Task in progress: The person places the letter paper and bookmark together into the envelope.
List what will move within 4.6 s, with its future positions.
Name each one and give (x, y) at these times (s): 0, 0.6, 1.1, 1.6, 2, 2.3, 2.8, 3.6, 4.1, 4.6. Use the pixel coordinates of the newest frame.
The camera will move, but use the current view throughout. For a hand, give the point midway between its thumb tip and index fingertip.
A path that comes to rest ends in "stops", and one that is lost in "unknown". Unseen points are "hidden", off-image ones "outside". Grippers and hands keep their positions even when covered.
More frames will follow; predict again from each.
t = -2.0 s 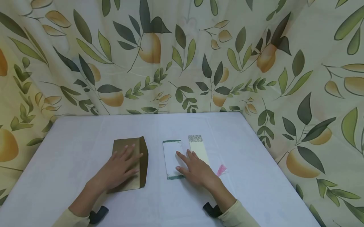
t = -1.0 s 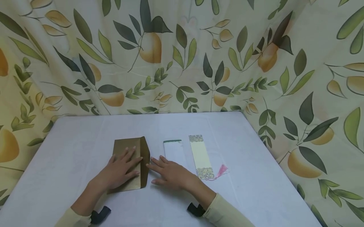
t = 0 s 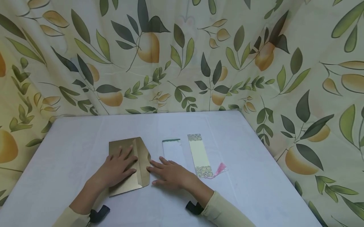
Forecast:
gold-brown envelope: (129, 165) (130, 166) (131, 165) (135, 159) (137, 157) (138, 156) (136, 155) stops
left hand: (143, 163) (146, 166) (147, 170) (146, 169) (147, 171) (147, 168) stops
right hand: (156, 175) (154, 176) (155, 176) (157, 174) (158, 172) (158, 171) (159, 170) (191, 144) (189, 151) (188, 153)

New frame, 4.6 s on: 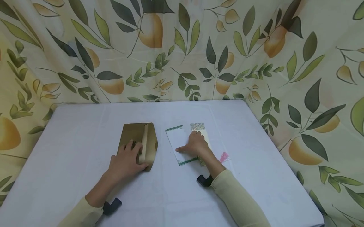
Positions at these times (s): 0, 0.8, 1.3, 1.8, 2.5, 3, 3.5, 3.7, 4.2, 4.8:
folded white letter paper with green edges: (182, 144) (181, 145) (179, 141) (176, 136) (170, 138) (168, 138) (165, 139) (164, 140) (161, 142) (156, 142)
right hand: (191, 143) (190, 143) (189, 137) (187, 130) (180, 134) (179, 136) (177, 138) (176, 139) (173, 141) (170, 142)

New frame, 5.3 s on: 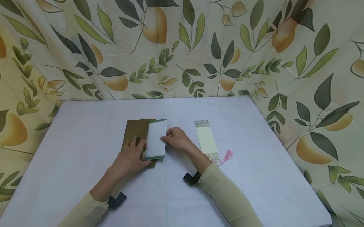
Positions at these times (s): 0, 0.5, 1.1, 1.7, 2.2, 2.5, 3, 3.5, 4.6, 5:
folded white letter paper with green edges: (155, 139) (154, 140) (153, 139) (152, 140) (151, 140) (150, 140) (148, 140) stops
right hand: (170, 139) (167, 139) (167, 137) (163, 140) (161, 139) (160, 138) (158, 137) stops

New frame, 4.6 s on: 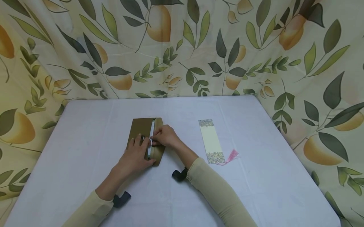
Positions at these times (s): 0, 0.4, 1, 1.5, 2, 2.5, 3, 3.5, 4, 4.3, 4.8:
right hand: (159, 137) (161, 137) (167, 134) (177, 135) (184, 135) (190, 134) (198, 134) (204, 134) (215, 135) (219, 135) (223, 136)

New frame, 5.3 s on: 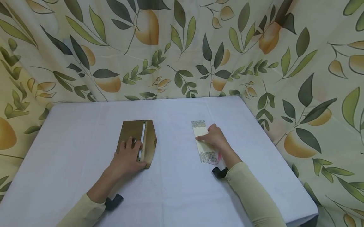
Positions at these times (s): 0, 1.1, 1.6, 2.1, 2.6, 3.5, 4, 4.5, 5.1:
cream bookmark with pink tassel: (204, 141) (202, 140) (201, 139) (194, 136) (186, 137) (174, 138) (168, 136) (162, 136) (157, 138)
right hand: (210, 135) (212, 129) (211, 128) (206, 127) (199, 129) (186, 131) (183, 129) (177, 129) (171, 130)

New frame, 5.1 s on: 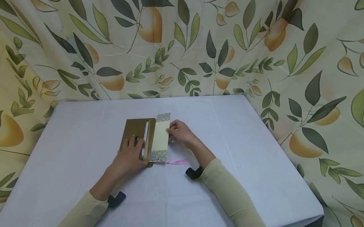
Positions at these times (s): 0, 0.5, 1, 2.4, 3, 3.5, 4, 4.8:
cream bookmark with pink tassel: (160, 137) (158, 137) (154, 139) (155, 140) (154, 140) stops
right hand: (174, 129) (171, 129) (169, 131) (169, 132) (168, 132) (166, 133) (164, 132) (163, 137)

